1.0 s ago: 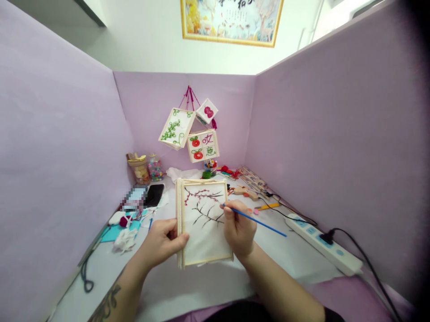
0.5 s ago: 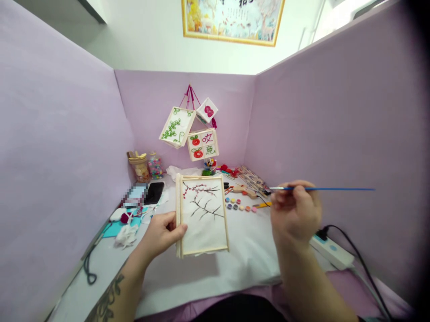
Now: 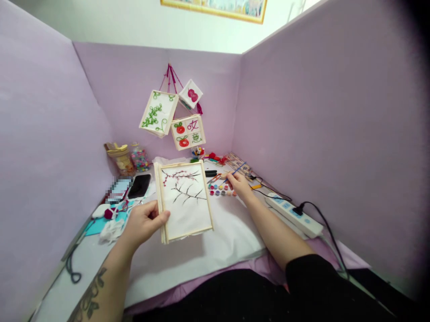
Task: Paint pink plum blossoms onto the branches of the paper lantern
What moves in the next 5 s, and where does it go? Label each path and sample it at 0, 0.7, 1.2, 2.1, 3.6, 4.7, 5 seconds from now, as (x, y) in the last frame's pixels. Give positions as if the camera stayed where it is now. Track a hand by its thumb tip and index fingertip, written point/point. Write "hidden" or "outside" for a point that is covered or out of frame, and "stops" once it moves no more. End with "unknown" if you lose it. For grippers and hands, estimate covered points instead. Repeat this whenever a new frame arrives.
blue paintbrush: (235, 172) (226, 176) (225, 173) (226, 173) (226, 174) (230, 174) (231, 174)
right hand: (227, 174)/(227, 177) (219, 182)/(219, 183) (219, 177)/(220, 181) (219, 177)/(222, 183) (220, 179)/(218, 182) (222, 179)/(221, 180) (224, 177)/(223, 179)

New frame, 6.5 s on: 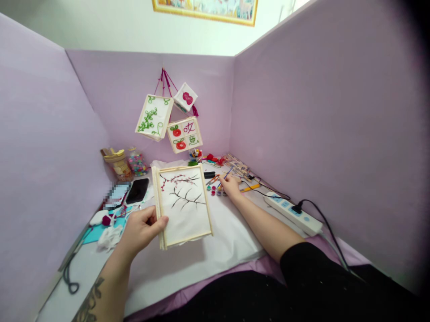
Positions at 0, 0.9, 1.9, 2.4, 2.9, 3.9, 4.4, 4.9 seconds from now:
blue paintbrush: (227, 175) (228, 175) (230, 175) (228, 175) (229, 175) (229, 175) (228, 175) (223, 183)
right hand: (219, 177)/(220, 179) (221, 175)/(223, 181) (222, 175)/(223, 180) (219, 177)/(221, 176) (221, 176)/(223, 174) (221, 175)/(222, 176) (221, 175)/(221, 179) (218, 187)/(216, 182)

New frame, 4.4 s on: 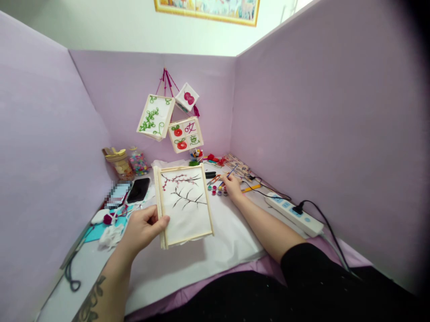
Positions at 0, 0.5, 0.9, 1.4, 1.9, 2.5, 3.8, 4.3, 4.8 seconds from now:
blue paintbrush: (228, 175) (224, 184) (221, 188) (222, 184) (231, 178) (231, 188) (227, 184) (230, 186) (250, 171)
strip of small paint pots: (222, 192) (222, 192) (220, 192) (220, 189) (227, 177) (228, 185) (224, 197) stops
right hand: (222, 175)/(222, 179) (219, 187)/(217, 182) (220, 195)/(214, 184) (218, 192)/(215, 183) (224, 183)/(223, 170) (229, 189)/(219, 180) (222, 194)/(219, 185) (229, 175)/(227, 181) (236, 173)/(236, 174)

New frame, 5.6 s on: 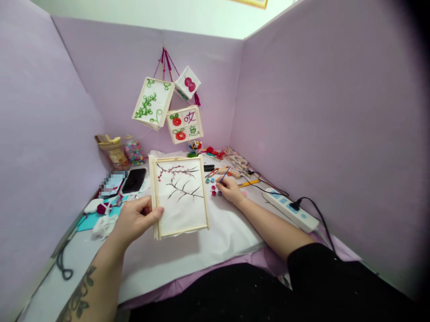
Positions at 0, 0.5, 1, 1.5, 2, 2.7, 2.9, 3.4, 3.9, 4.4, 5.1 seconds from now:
wood-framed paper lantern with branch painting: (179, 197) (179, 196) (180, 197) (179, 197) (182, 200) (185, 202) (187, 203) stops
blue paintbrush: (223, 177) (221, 179) (222, 178) (225, 175) (256, 165) (243, 181) (248, 186) (247, 195) (244, 199) stops
left hand: (161, 206)/(145, 217) (162, 207)/(144, 218) (161, 207)/(145, 218) (162, 207)/(145, 218) (162, 209)/(146, 219) (167, 214)/(152, 225) (168, 216)/(152, 227) (168, 217)/(153, 230) stops
right hand: (216, 184)/(217, 186) (215, 187)/(215, 189) (215, 185)/(216, 187) (217, 182)/(218, 184) (239, 164)/(239, 166) (212, 179)/(210, 177) (214, 182)/(213, 179) (213, 184)/(209, 182) stops

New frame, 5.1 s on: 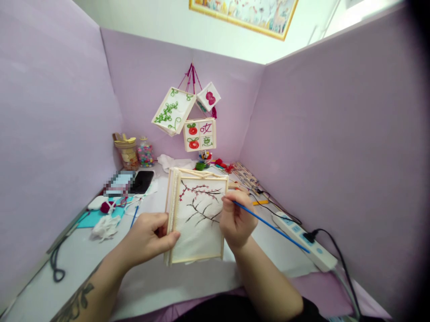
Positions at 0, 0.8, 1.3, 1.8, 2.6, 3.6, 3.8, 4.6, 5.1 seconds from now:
blue paintbrush: (263, 222) (262, 222) (261, 221) (262, 222) (261, 219) (260, 220) (259, 220) (274, 213) (265, 221)
right hand: (227, 200)/(223, 198) (226, 200)/(223, 200) (226, 200)/(222, 201) (227, 200)/(224, 200) (227, 199)/(224, 198) (227, 199)/(223, 199) (226, 198)/(222, 199) (236, 202)/(235, 197) (230, 204)/(224, 201)

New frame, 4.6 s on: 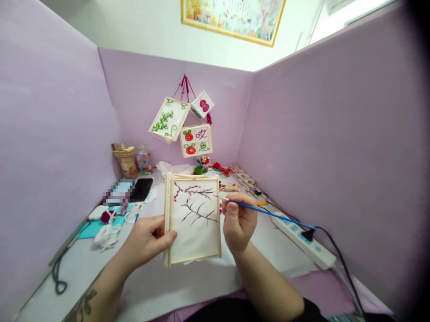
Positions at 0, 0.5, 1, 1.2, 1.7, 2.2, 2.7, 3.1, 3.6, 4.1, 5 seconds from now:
blue paintbrush: (267, 213) (259, 221) (255, 221) stops
right hand: (231, 204)/(230, 200) (226, 207)/(220, 204) stops

